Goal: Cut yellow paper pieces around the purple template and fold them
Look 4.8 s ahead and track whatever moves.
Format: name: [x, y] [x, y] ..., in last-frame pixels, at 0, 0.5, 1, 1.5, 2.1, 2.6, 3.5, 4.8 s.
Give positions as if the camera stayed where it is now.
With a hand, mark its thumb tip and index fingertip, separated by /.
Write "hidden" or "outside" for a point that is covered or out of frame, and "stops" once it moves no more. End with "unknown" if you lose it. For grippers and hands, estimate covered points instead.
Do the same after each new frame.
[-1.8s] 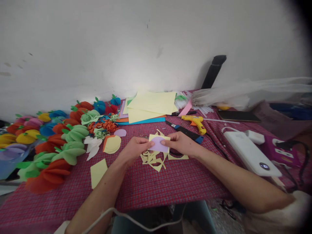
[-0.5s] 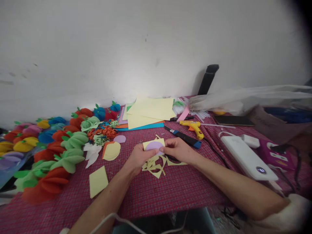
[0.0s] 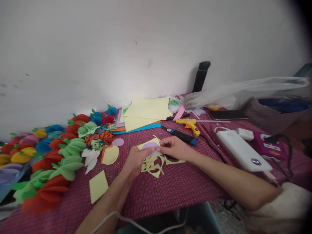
purple paper template: [150, 148] [132, 141] [125, 127] [132, 116] [136, 120] [137, 120] [140, 121] [141, 120]
black scissors: [170, 157] [160, 149] [167, 136] [170, 132] [165, 136] [166, 136] [165, 134] [168, 134]
yellow paper piece: [149, 144] [131, 138] [123, 124] [129, 112] [133, 116] [135, 117] [137, 118] [138, 118]
left hand: [154, 148]/[155, 147] [137, 138]/[135, 136] [130, 126]/[128, 124] [136, 113]/[133, 114] [139, 116]/[136, 115] [142, 117]/[138, 114] [145, 118]/[141, 116] [145, 117]/[141, 113]
right hand: [157, 148]/[160, 153] [169, 152]/[162, 145] [167, 148]/[161, 140] [174, 140]/[164, 137] [169, 146]/[157, 135] [169, 147]/[161, 142] [169, 143]/[160, 139] [170, 142]/[161, 138]

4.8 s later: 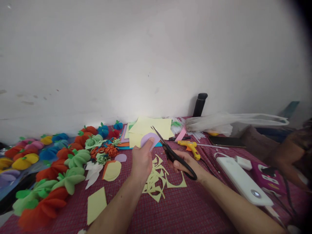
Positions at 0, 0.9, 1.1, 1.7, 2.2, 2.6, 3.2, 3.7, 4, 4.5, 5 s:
purple paper template: [150, 140] [148, 142] [147, 142] [145, 145] [148, 144] [149, 144] [149, 144] [150, 144] [150, 144] [148, 145] [145, 148]
yellow paper piece: [148, 138] [145, 138] [145, 139] [143, 141] [146, 141] [146, 141] [146, 141] [146, 141] [146, 141] [145, 142] [141, 144]
left hand: [154, 138]/[150, 134] [152, 139]/[149, 135] [151, 140]/[148, 131] [151, 142]/[149, 136] [154, 143]/[153, 138] [154, 143]/[153, 139] [155, 144]/[152, 134] [154, 143]/[152, 133] [154, 143]/[152, 135] [153, 145]/[153, 139] [150, 150]/[151, 145]
right hand: [173, 163]/[165, 158] [175, 166]/[170, 166] [175, 167]/[171, 167] [176, 170]/[164, 161] [176, 169]/[165, 161] [176, 170]/[168, 164] [177, 169]/[166, 163] [176, 169]/[169, 165] [176, 170]/[171, 166] [177, 170]/[172, 167] [177, 174]/[165, 164]

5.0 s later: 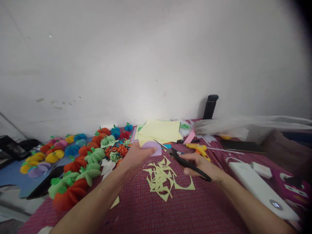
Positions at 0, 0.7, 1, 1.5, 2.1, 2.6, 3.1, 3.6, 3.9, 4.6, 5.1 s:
purple paper template: [153, 148] [150, 150] [148, 150] [167, 169] [178, 174] [177, 163] [175, 163] [153, 153] [141, 149] [148, 152] [152, 155]
black scissors: [181, 161] [181, 163] [180, 161] [181, 151] [179, 159] [185, 149] [183, 151] [183, 154] [174, 168] [172, 167] [172, 166]
yellow paper piece: [150, 144] [147, 146] [145, 146] [166, 165] [176, 169] [176, 158] [174, 159] [154, 151] [141, 148] [148, 150] [152, 153]
left hand: [158, 149]/[158, 145] [153, 154]/[155, 150] [151, 154]/[154, 150] [166, 172]/[164, 175] [177, 177]/[181, 166] [176, 162]/[174, 156] [178, 160]/[178, 158] [157, 149]/[155, 148] [142, 144]/[141, 143] [149, 147]/[149, 146] [154, 149]/[154, 149]
right hand: [184, 173]/[173, 164] [183, 177]/[171, 163] [184, 174]/[174, 163] [180, 169]/[176, 150] [180, 173]/[172, 158] [182, 163]/[179, 148] [179, 162]/[178, 149] [182, 164]/[175, 155] [176, 176]/[166, 171] [172, 174]/[166, 172] [171, 172]/[168, 171]

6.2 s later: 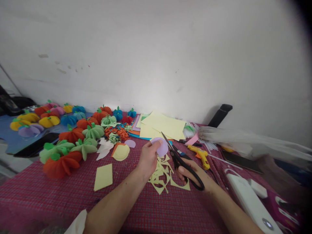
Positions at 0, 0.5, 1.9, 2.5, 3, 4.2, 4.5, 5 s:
purple paper template: [159, 146] [159, 146] [163, 149] [161, 151] [158, 152] [161, 158] [160, 159] [158, 162]
black scissors: [180, 162] [182, 162] [184, 162] [184, 164] [183, 167] [185, 168] [186, 168] [187, 171]
yellow paper piece: [159, 144] [159, 144] [163, 148] [161, 149] [158, 150] [161, 156] [160, 158] [158, 160]
left hand: [163, 140]/[161, 140] [163, 141]/[162, 140] [168, 145]/[167, 143] [168, 148]/[166, 147] [166, 151]/[164, 150] [169, 157]/[167, 155] [169, 158]/[166, 157] [166, 162]/[165, 162]
right hand: [178, 169]/[180, 175] [180, 171]/[183, 174] [184, 170]/[180, 172] [186, 173]/[181, 174] [187, 178]/[177, 172] [188, 178]/[178, 174] [188, 179]/[176, 171] [189, 182]/[174, 170]

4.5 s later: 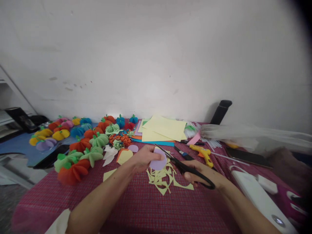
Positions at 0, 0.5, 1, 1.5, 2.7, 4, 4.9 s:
purple paper template: [158, 160] [156, 163] [156, 164] [154, 162] [161, 156] [177, 158] [175, 162]
black scissors: [183, 167] [184, 169] [185, 170] [183, 166] [182, 157] [185, 150] [182, 156]
yellow paper piece: [158, 159] [156, 162] [156, 163] hidden hidden [157, 153] [130, 156]
left hand: [166, 159]/[164, 158] [163, 163]/[163, 163] [161, 165]/[164, 164] [159, 162]/[160, 161] [162, 152]/[162, 152] [156, 150]/[156, 155] [118, 164]/[127, 163]
right hand: [185, 176]/[176, 171] [186, 179]/[173, 170] [187, 180]/[176, 174] [182, 173]/[178, 172] [173, 164]/[174, 154] [180, 157]/[180, 149] [177, 163]/[175, 153]

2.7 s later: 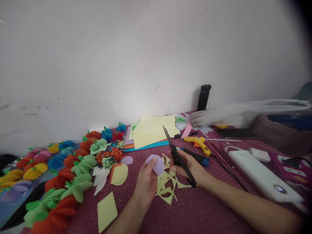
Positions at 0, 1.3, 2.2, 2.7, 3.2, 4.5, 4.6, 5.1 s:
purple paper template: [156, 164] [174, 159] [174, 164] [173, 167] [174, 167] [176, 163] [175, 164] [175, 166]
black scissors: [178, 158] [180, 148] [178, 155] [177, 155] [178, 156] [178, 153] [177, 155] [174, 157]
yellow paper piece: hidden [151, 161] [123, 173] stops
yellow paper piece: [107, 211] [107, 211] [107, 211] [107, 212] [106, 210] [164, 160] [165, 162] [167, 168]
left hand: [157, 158]/[157, 158] [149, 159]/[151, 164] [111, 189]/[122, 182] [100, 216]/[117, 201] [104, 211]/[112, 204] [165, 160]/[166, 162] [166, 162]/[166, 169] [169, 164]/[167, 175]
right hand: [171, 170]/[170, 156] [176, 158]/[174, 148] [175, 165]/[171, 154] [175, 166]/[171, 156] [175, 166]/[172, 156] [177, 167]/[170, 152] stops

